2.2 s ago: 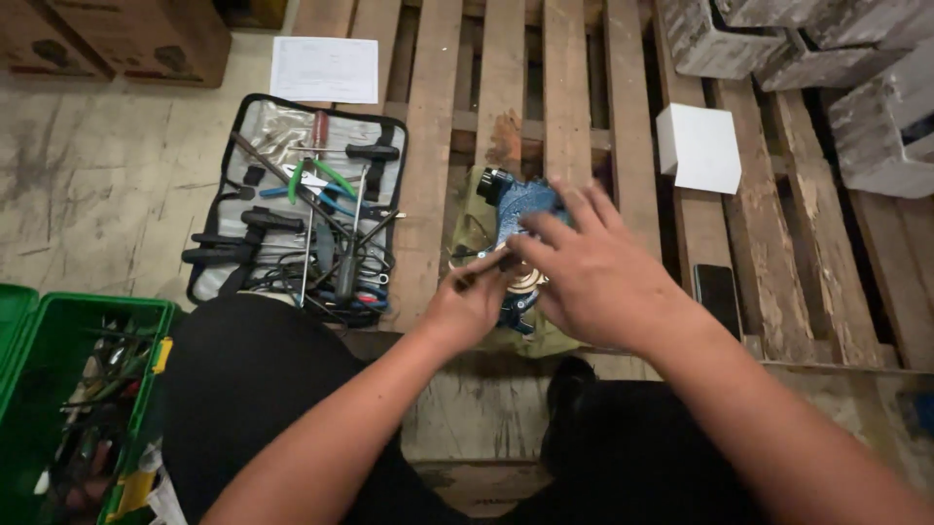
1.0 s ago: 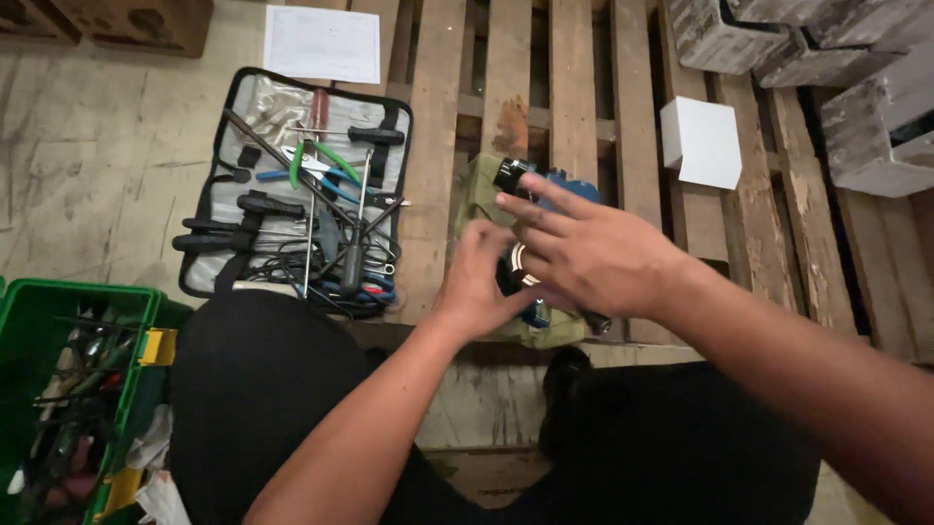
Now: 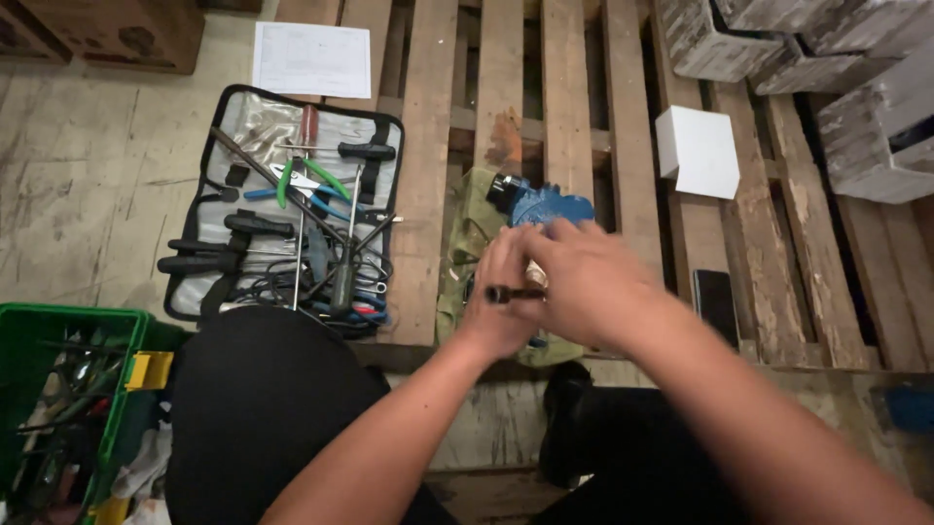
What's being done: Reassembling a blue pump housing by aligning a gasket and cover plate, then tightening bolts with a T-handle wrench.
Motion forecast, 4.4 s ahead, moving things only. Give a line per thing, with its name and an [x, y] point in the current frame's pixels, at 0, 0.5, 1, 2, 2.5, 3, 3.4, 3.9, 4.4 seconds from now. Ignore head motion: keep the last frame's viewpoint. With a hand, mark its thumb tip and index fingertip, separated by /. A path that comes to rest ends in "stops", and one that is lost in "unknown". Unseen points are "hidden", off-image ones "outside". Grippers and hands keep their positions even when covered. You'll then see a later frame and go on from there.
black T-handle socket wrench: [528, 295] [537, 281] [568, 318] [521, 249] [625, 238] [565, 239] [551, 229] [560, 181] [596, 194]
blue pump with brass cover plate: [543, 251] [539, 252] [519, 251] [545, 247] [544, 255] [536, 252] stops
left hand: [539, 286]/[542, 228] [530, 294]/[537, 238] [551, 291]/[531, 221] [521, 273]/[530, 237] [565, 320]/[530, 233] [563, 313]/[527, 239] [540, 276]/[529, 231] [550, 281]/[522, 231] [548, 285]/[516, 227]
right hand: [512, 312]/[530, 264] [588, 280]/[551, 233] [550, 278]/[479, 259] [530, 275]/[548, 283] [612, 247]/[611, 240] [558, 244]/[549, 239] [560, 235]/[565, 237] [515, 224]/[544, 218] [563, 206]/[586, 228]

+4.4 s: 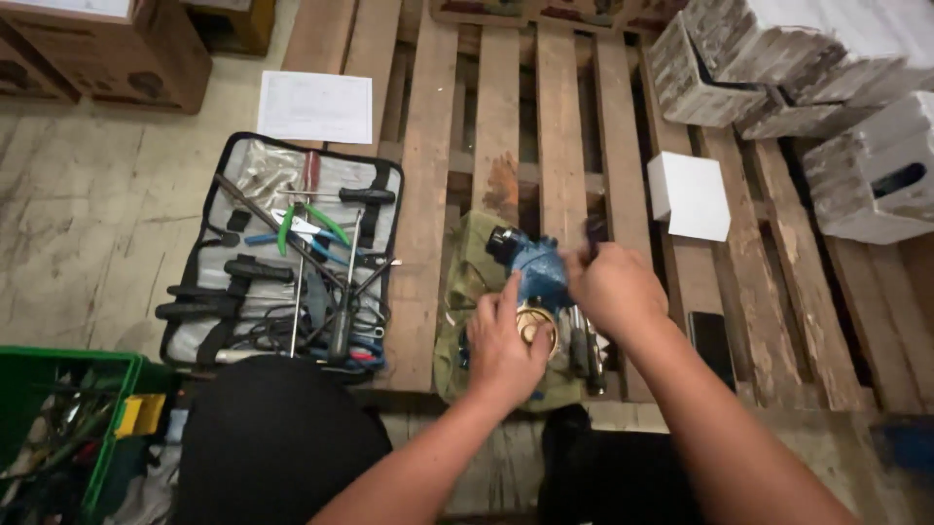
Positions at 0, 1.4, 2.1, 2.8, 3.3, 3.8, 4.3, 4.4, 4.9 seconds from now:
black T-handle socket wrench: [594, 245] [619, 328] [610, 310] [605, 328] [601, 351] [599, 339] [596, 340] [599, 345] [606, 330]
left hand: [548, 332]/[517, 275] [553, 374]/[532, 287] [552, 375]/[532, 289] [592, 359]/[578, 335] [585, 351]/[565, 353] [581, 355]/[581, 342] [583, 351]/[578, 348] [581, 353]/[570, 354] [570, 356]/[569, 335]
right hand: [562, 257]/[585, 277] [592, 356]/[607, 343] [573, 335]/[585, 338] [578, 319]/[596, 341] [633, 363]/[548, 301] [587, 354]/[648, 391] [661, 361]/[567, 299] [641, 330]/[543, 329] [579, 328]/[595, 319]

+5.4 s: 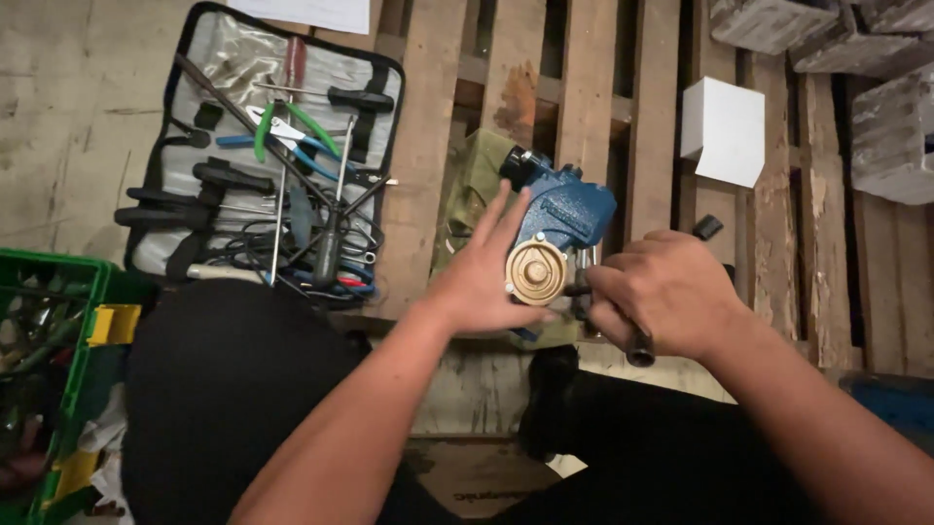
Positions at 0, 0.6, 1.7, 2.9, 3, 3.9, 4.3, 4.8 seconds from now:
black T-handle socket wrench: [649, 289] [628, 265] [651, 283] [588, 276] [573, 275] [587, 284] [589, 290] [576, 288]
left hand: [552, 325]/[529, 188] [547, 324]/[518, 239] [549, 314]/[507, 262] [556, 321]/[511, 256] [546, 307]/[511, 252] [554, 321]/[512, 246] [546, 296]/[560, 233] [547, 294]/[554, 244]
right hand: [595, 288]/[624, 305] [567, 281]/[595, 286] [595, 277]/[614, 277] [543, 277]/[565, 253] [527, 303]/[552, 270] [556, 262]/[550, 304] [560, 247]/[535, 316] [561, 331]/[540, 270]

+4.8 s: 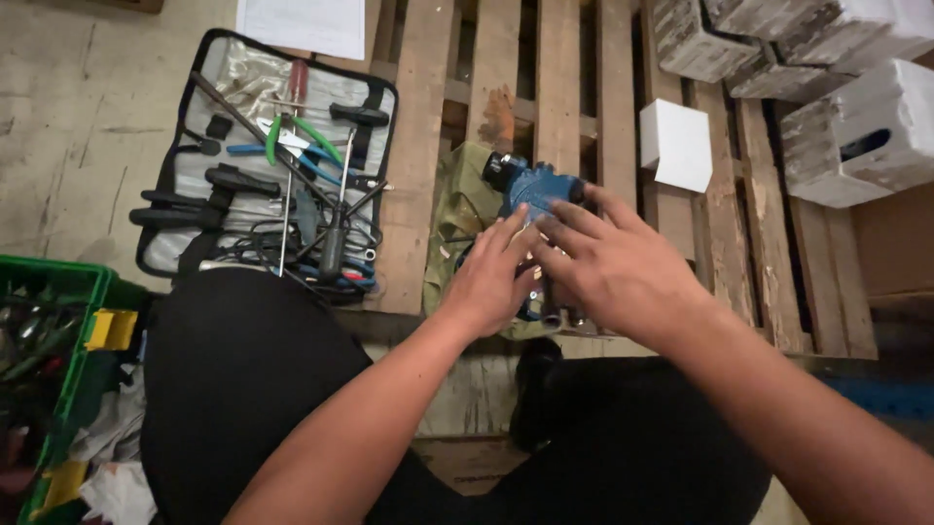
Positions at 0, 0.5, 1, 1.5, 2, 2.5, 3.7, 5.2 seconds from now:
left hand: [535, 272]/[539, 227] [533, 277]/[534, 214] [540, 274]/[532, 216] [537, 272]/[533, 214] [542, 273]/[554, 232] [541, 275]/[548, 237] [538, 282]/[542, 224] [536, 292]/[509, 225]
right hand: [550, 292]/[530, 239] [549, 237]/[583, 253] [538, 253]/[556, 294] [577, 276]/[525, 233] [555, 248]/[579, 279] [531, 248]/[584, 270] [540, 269]/[573, 295] [531, 260]/[563, 254]

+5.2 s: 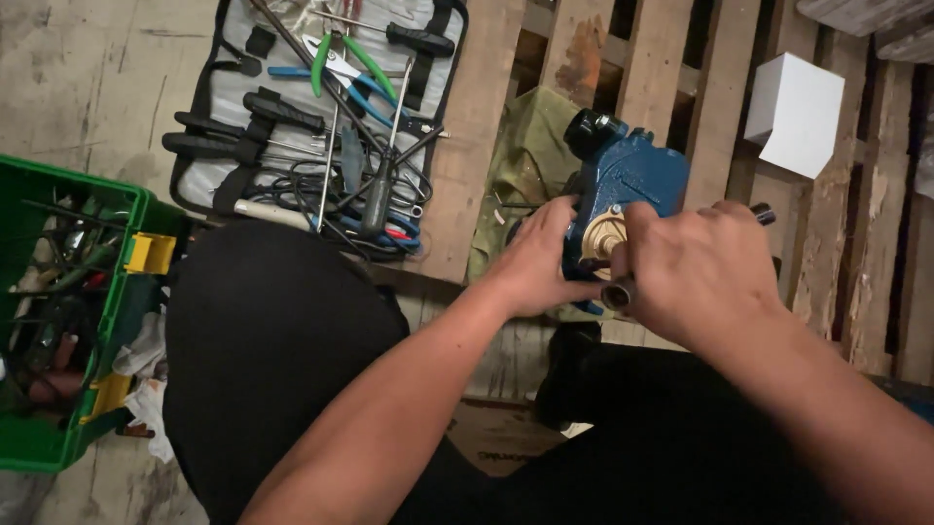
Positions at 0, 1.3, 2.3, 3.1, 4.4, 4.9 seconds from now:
black T-handle socket wrench: [671, 262] [731, 240] [705, 177] [740, 271] [727, 276] [763, 273]
right hand: [610, 257]/[651, 256] [677, 267]/[678, 236] [628, 210]/[665, 224] [683, 280]/[695, 271] [668, 290]/[697, 285] [680, 273]/[708, 278]

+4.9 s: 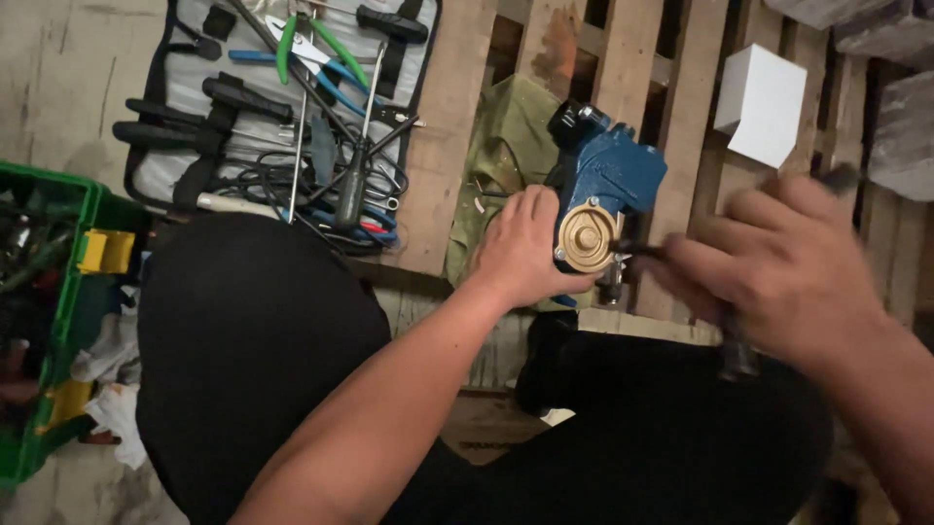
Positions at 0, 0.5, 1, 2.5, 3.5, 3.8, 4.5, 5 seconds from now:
black T-handle socket wrench: [737, 262] [633, 261] [633, 254] [740, 222] [696, 247] [776, 255] [685, 260] [665, 244]
blue pump with brass cover plate: [598, 204] [598, 202] [598, 200] [603, 212] [608, 215] [615, 221] [619, 220] [605, 220]
left hand: [596, 278]/[555, 199] [588, 281]/[556, 206] [581, 270]/[550, 213] [591, 291]/[558, 209] [594, 296]/[557, 225] [604, 298]/[565, 229] [625, 204]/[562, 167] [622, 167]/[565, 154]
right hand: [658, 263]/[685, 267] [601, 278]/[598, 271] [598, 245]/[609, 275] [670, 202]/[697, 223] [649, 254]/[648, 251] [738, 255]/[748, 253] [682, 270]/[683, 254] [657, 254]/[660, 239]

